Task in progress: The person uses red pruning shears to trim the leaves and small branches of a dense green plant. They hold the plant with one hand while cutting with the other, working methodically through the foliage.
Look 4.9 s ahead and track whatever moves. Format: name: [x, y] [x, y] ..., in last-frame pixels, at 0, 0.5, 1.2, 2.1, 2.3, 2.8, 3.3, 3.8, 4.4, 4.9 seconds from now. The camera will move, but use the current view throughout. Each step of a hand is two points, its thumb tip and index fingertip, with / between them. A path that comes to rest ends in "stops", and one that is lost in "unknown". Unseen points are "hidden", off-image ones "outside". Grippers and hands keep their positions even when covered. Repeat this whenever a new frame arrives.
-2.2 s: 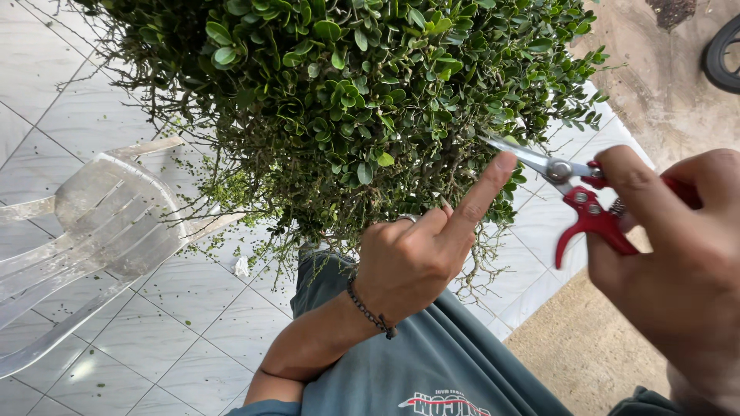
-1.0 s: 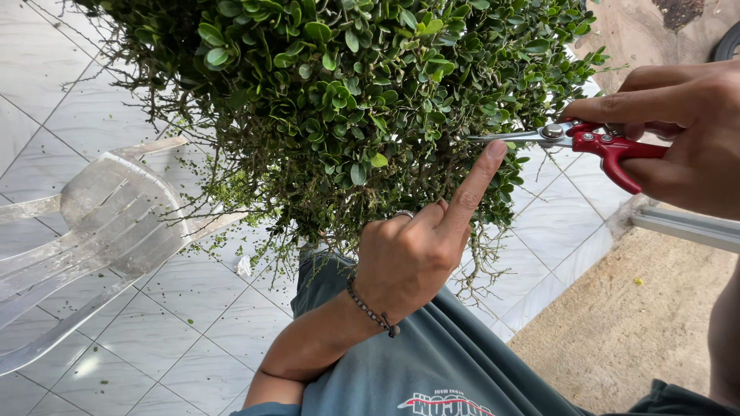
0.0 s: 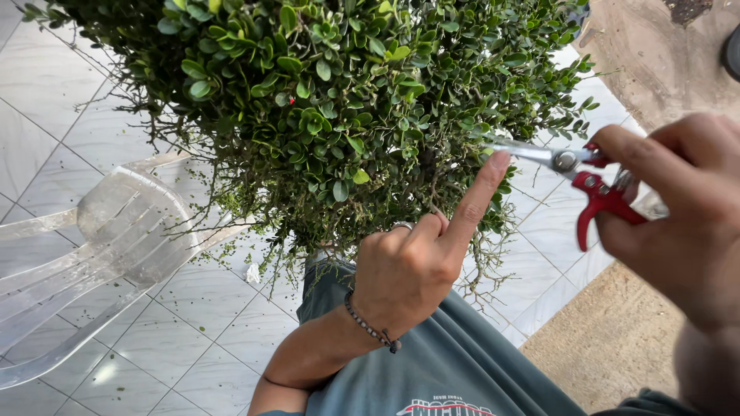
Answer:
red-handled pruning shears: [586, 173] [542, 195] [516, 197] [521, 190] [529, 186] [546, 169] [527, 189] [523, 193] [507, 195] [510, 195]
left hand: [419, 211]/[499, 170] [429, 214]/[493, 174] [424, 224]/[486, 165] [425, 222]/[484, 168] [425, 218]/[489, 168] [435, 215]/[489, 162] [435, 214]/[490, 168] stops
right hand: [609, 190]/[595, 143] [571, 208]/[556, 170] [528, 208]/[523, 177] [553, 192]/[537, 172] [534, 190]/[528, 161] [561, 179]/[536, 153] [545, 209]/[524, 173] [535, 205]/[520, 178] [513, 220]/[495, 188] [521, 227]/[501, 194]

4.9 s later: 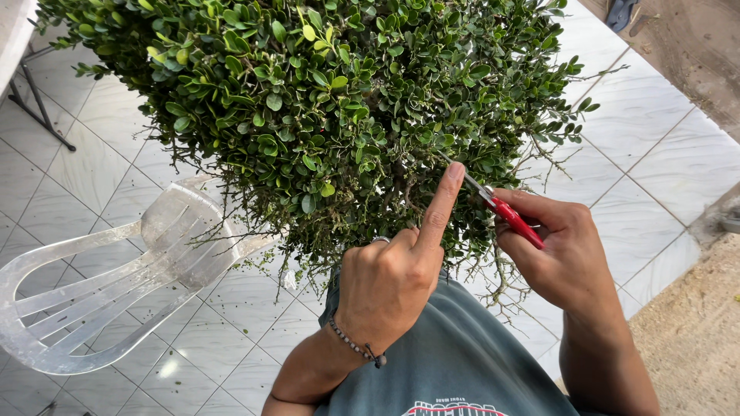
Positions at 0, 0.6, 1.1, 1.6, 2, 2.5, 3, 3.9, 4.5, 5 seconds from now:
red-handled pruning shears: [497, 202] [497, 206] [500, 193] [516, 189] [508, 179] [510, 169] [517, 156] [536, 102] [543, 119] [529, 128]
left hand: [415, 227]/[455, 178] [420, 226]/[458, 178] [420, 224]/[451, 170] [424, 228]/[460, 176] [420, 228]/[454, 171] [416, 221]/[455, 161] [403, 220]/[451, 160] [400, 226]/[443, 160] stops
right hand: [509, 234]/[488, 202] [504, 235]/[480, 213] [508, 224]/[503, 232] [542, 216]/[514, 168] [520, 212]/[497, 174] [525, 192]/[498, 182] [542, 174]/[509, 168] [587, 104]/[506, 91] [577, 126]/[504, 100] [560, 138]/[512, 102]

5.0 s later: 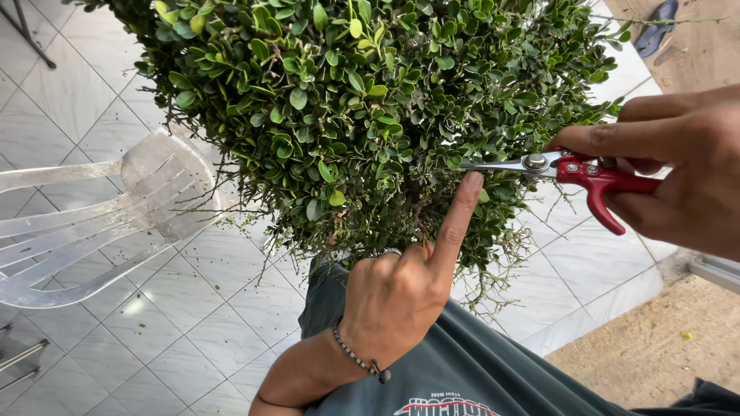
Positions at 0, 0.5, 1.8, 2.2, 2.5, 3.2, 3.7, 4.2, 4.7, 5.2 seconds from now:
red-handled pruning shears: [565, 166] [560, 149] [557, 211] [553, 216] [569, 216] [520, 210] [516, 208] [517, 207] [523, 207] [529, 213]
left hand: [417, 241]/[472, 192] [412, 242]/[474, 198] [421, 245]/[468, 206] [421, 247]/[465, 207] [423, 250]/[470, 210] [430, 241]/[477, 200] [429, 243]/[477, 201] [431, 241]/[480, 200] [431, 241]/[482, 199] [425, 246]/[487, 198]
right hand: [595, 184]/[554, 135] [585, 167]/[539, 123] [607, 208]/[575, 177] [598, 220]/[573, 184] [617, 218]/[597, 184] [546, 238]/[528, 189] [552, 228]/[534, 190] [544, 231]/[532, 186] [551, 233]/[533, 190] [555, 251]/[541, 193]

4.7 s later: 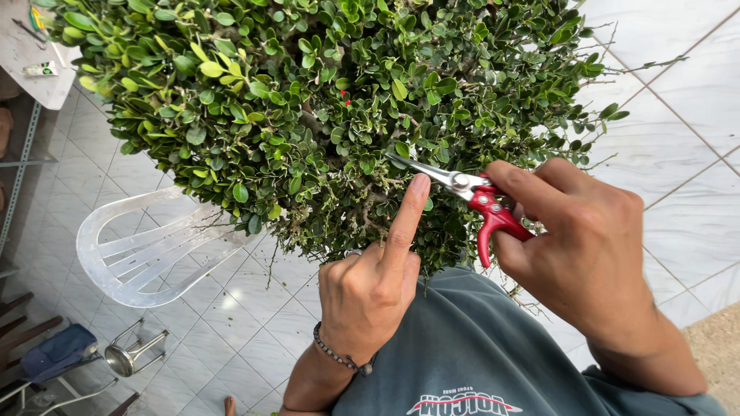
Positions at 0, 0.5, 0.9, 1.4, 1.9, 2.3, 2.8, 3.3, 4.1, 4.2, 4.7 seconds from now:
red-handled pruning shears: [480, 194] [493, 199] [479, 195] [476, 196] [482, 196] [527, 212] [520, 363] outside [435, 367] [435, 362] [434, 345]
left hand: [383, 239]/[419, 193] [379, 245]/[423, 191] [381, 241]/[422, 190] [382, 240]/[422, 190] [379, 244]/[419, 195] [379, 297]/[421, 282] [249, 383]/[253, 364] outside outside outside [293, 288]/[294, 288]
right hand: [515, 218]/[487, 174] [527, 238]/[501, 176] [511, 231]/[486, 176] [506, 225]/[481, 183] [520, 227]/[494, 176] [563, 245]/[540, 190] [500, 365]/[521, 349] outside [423, 368]/[431, 367] [423, 364]/[431, 364] [424, 344]/[430, 342]

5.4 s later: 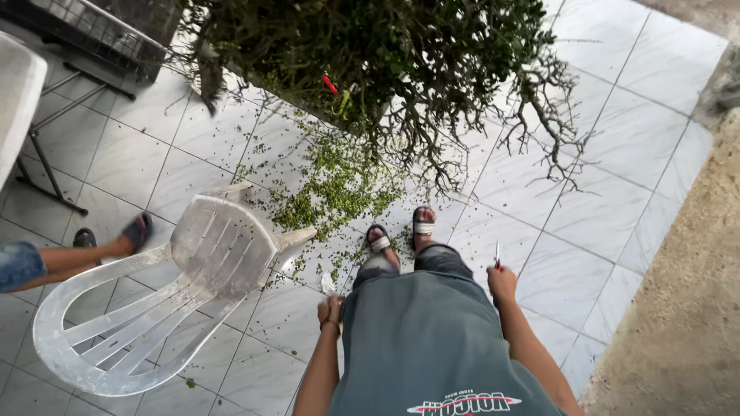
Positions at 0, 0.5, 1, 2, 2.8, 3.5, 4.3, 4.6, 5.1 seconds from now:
red-handled pruning shears: [497, 262] [523, 213] [565, 115] [515, 49] [545, 33] [552, 3] outside outside [507, 44]
left hand: [337, 284]/[341, 291] [418, 178]/[417, 177] [471, 41]/[452, 25] outside outside outside outside outside outside
right hand: [486, 268]/[490, 268] [513, 215]/[515, 211] [555, 130]/[552, 108] [510, 56]/[503, 47] [555, 51]/[541, 18] [583, 5]/outside outside outside [505, 46]/[489, 71]

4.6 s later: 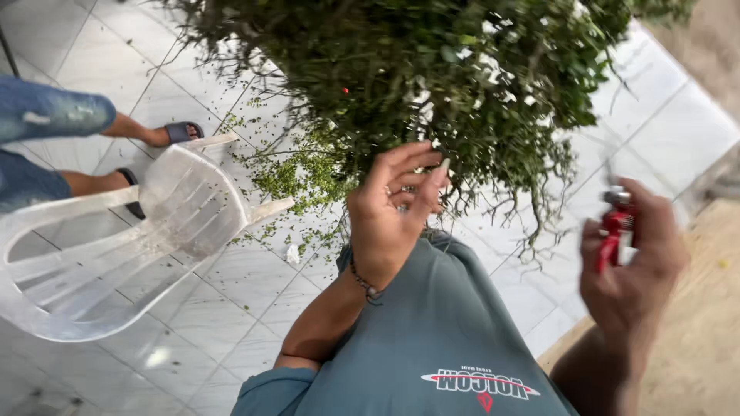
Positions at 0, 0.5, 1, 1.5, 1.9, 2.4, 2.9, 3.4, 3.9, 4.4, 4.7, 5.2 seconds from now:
red-handled pruning shears: [616, 210] [499, 219] [496, 216] [494, 214] [493, 209] [490, 213] [495, 213] [498, 216] [492, 211] [493, 211] [496, 216] [493, 217]
left hand: [444, 177]/[429, 147] [471, 164]/[458, 136] [465, 159]/[458, 142] [465, 160]/[460, 144] [462, 161]/[458, 145] [459, 159]/[455, 144] [459, 158]/[458, 145] [456, 159]/[455, 145] [456, 159]/[453, 146] [457, 162]/[455, 147] [460, 163]/[458, 142] [465, 163]/[465, 145]
right hand: [601, 220]/[609, 188] [495, 225]/[473, 234] [499, 223]/[466, 231] [497, 224]/[461, 231] [496, 219]/[463, 234] [495, 224]/[456, 230] [502, 226]/[460, 233] [504, 230]/[464, 235] [495, 222]/[463, 240] [503, 219]/[461, 238] [499, 225]/[464, 244] [496, 228]/[462, 243]

